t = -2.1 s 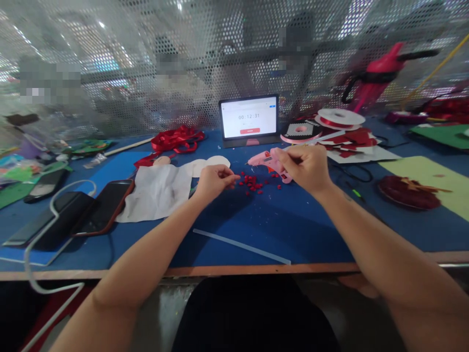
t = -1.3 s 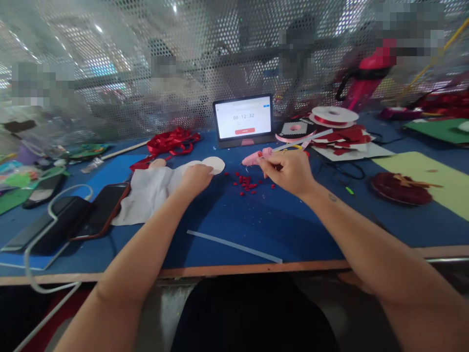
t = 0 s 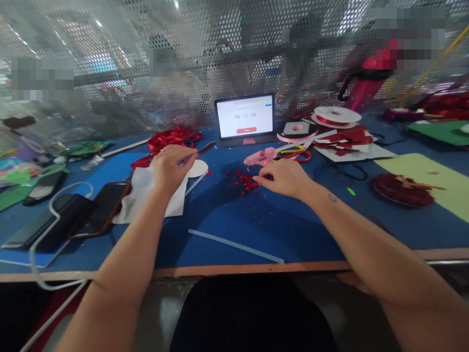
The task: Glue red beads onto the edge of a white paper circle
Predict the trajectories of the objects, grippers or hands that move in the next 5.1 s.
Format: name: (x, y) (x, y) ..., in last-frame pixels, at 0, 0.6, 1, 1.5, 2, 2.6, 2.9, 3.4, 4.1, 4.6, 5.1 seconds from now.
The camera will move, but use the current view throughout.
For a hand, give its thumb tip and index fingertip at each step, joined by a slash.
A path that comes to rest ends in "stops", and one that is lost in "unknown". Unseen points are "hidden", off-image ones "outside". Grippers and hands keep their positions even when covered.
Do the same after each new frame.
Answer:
white paper circle with red and gold patterned face: (196, 169) (197, 165) (193, 156) (222, 214) (228, 213) (228, 212) (238, 215) (242, 220) stops
white circle with dark red face: (206, 149) (209, 164) stops
small red bead: hidden hidden hidden hidden hidden hidden hidden hidden (227, 172) (230, 175) (233, 181)
left hand: (197, 157)/(201, 156) (191, 172)/(192, 173) (177, 151)/(177, 154) (215, 195)/(210, 193) (223, 213)/(221, 203) (226, 208)/(218, 200) (233, 207)/(223, 209) (244, 194)/(247, 188) (228, 172)/(225, 173) (230, 173)/(227, 176) (233, 180)/(230, 179)
right hand: (256, 178)/(267, 185) (256, 177)/(266, 185) (255, 177)/(266, 184) (262, 175)/(275, 183) (265, 186)/(280, 191) (279, 177)/(291, 175) (265, 176)/(274, 172) (268, 163)/(271, 164) (264, 162)/(265, 169) (258, 165)/(261, 171) (257, 163)/(260, 170)

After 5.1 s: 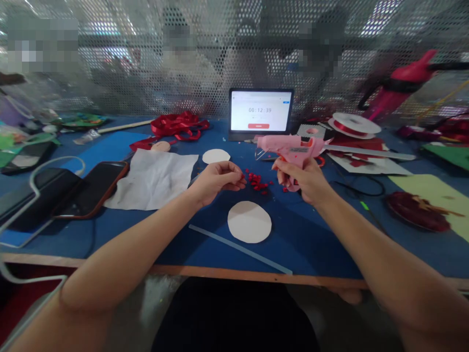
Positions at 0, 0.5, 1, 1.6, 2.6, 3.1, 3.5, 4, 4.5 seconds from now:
pink hot glue gun: (292, 147) (292, 147) (292, 147) (287, 156) (286, 162) (286, 161) (286, 161) (302, 149) (316, 139)
small red bead: (243, 178) (244, 179) (244, 174) (236, 163) (235, 162) (235, 162) (236, 163) (243, 178) (247, 199)
left hand: (243, 177)/(240, 175) (244, 178)/(237, 176) (244, 173)/(240, 171) (239, 165)/(233, 166) (237, 161)/(235, 164) (237, 161)/(235, 165) (238, 162)/(235, 166) (246, 178)/(241, 179) (243, 198)/(247, 201)
right hand: (274, 161)/(276, 169) (274, 161)/(275, 170) (274, 161)/(275, 171) (271, 171)/(275, 178) (271, 176)/(278, 180) (272, 176)/(279, 180) (272, 176)/(279, 178) (283, 161)/(288, 169) (294, 150)/(293, 162)

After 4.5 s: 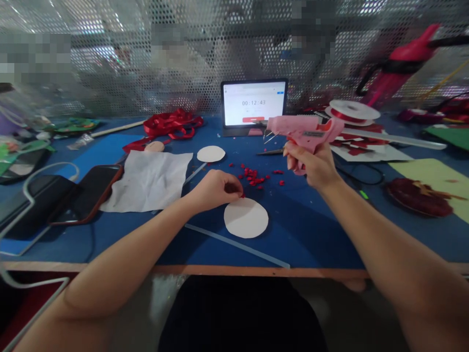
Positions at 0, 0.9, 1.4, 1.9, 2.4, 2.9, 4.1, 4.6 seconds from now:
pink hot glue gun: (306, 129) (305, 130) (304, 128) (304, 129) (305, 129) (305, 129) (301, 130) (291, 143)
small red bead: hidden hidden hidden hidden hidden hidden (240, 175) (228, 157)
left hand: (239, 194)/(243, 197) (240, 198)/(241, 198) (240, 197)/(242, 198) (239, 196)/(240, 198) (239, 197)/(241, 199) (236, 194)/(242, 196) (238, 175)/(237, 176) (230, 158)/(222, 157)
right hand: (286, 142)/(287, 155) (284, 142)/(286, 155) (284, 142)/(287, 154) (283, 143)/(289, 156) (283, 142)/(289, 156) (283, 141)/(289, 154) (282, 144)/(285, 156) (273, 158)/(280, 167)

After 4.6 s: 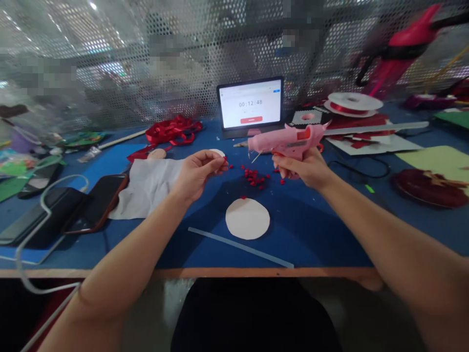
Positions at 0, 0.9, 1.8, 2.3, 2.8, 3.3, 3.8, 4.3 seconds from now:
pink hot glue gun: (287, 142) (277, 151) (278, 150) (290, 134) (294, 131) stops
small red bead: (226, 159) (226, 160) (228, 162) (235, 181) (238, 197) stops
left hand: (227, 160)/(219, 160) (227, 163)/(222, 163) (230, 166)/(224, 165) (238, 183)/(233, 180) (235, 198)/(238, 198) stops
right hand: (270, 158)/(278, 166) (266, 169)/(272, 171) (266, 168)/(271, 167) (273, 150)/(277, 159) (276, 146)/(282, 157) stops

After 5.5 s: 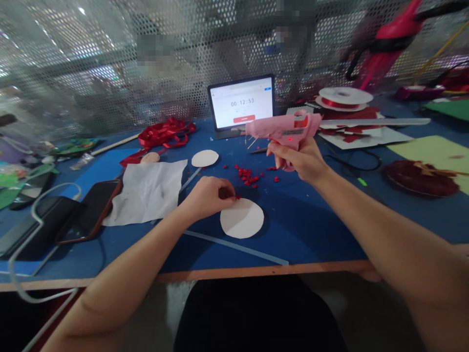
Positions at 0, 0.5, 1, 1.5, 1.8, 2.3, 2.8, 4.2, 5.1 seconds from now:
pink hot glue gun: (284, 128) (284, 128) (287, 125) (293, 122) (292, 122) (292, 123) (279, 139) (275, 144) (278, 158)
small red bead: hidden hidden hidden hidden (234, 171) (223, 169) (216, 166) (217, 162) (224, 167)
left hand: (233, 200)/(234, 200) (233, 200)/(234, 199) (216, 173)/(216, 171) (226, 170)/(238, 163) (231, 173)/(236, 172) (221, 170)/(223, 167) (219, 163)/(214, 160) (220, 163)/(216, 163) (227, 168)/(223, 170)
right hand: (267, 145)/(271, 154) (267, 145)/(271, 154) (268, 142)/(273, 151) (275, 138)/(273, 147) (273, 138)/(278, 148) (273, 139)/(278, 150) (261, 157)/(268, 161) (259, 160)/(267, 166) (263, 174)/(273, 180)

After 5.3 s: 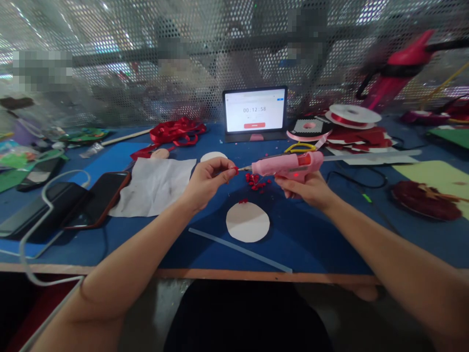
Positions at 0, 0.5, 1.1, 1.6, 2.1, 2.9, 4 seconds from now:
pink hot glue gun: (289, 166) (289, 165) (289, 166) (292, 164) (290, 165) (301, 157) (306, 147)
small red bead: (237, 169) (237, 169) (235, 168) (238, 170) (228, 158) (234, 168) (238, 197)
left hand: (241, 172)/(235, 173) (241, 172)/(235, 173) (239, 169)/(233, 170) (241, 173)/(237, 175) (229, 160)/(226, 161) (235, 169)/(231, 169) (236, 198)/(237, 199)
right hand: (273, 180)/(283, 187) (274, 180)/(284, 188) (273, 182)/(281, 184) (274, 180)/(282, 183) (275, 182)/(286, 179) (288, 174)/(284, 183) (290, 159)/(289, 170)

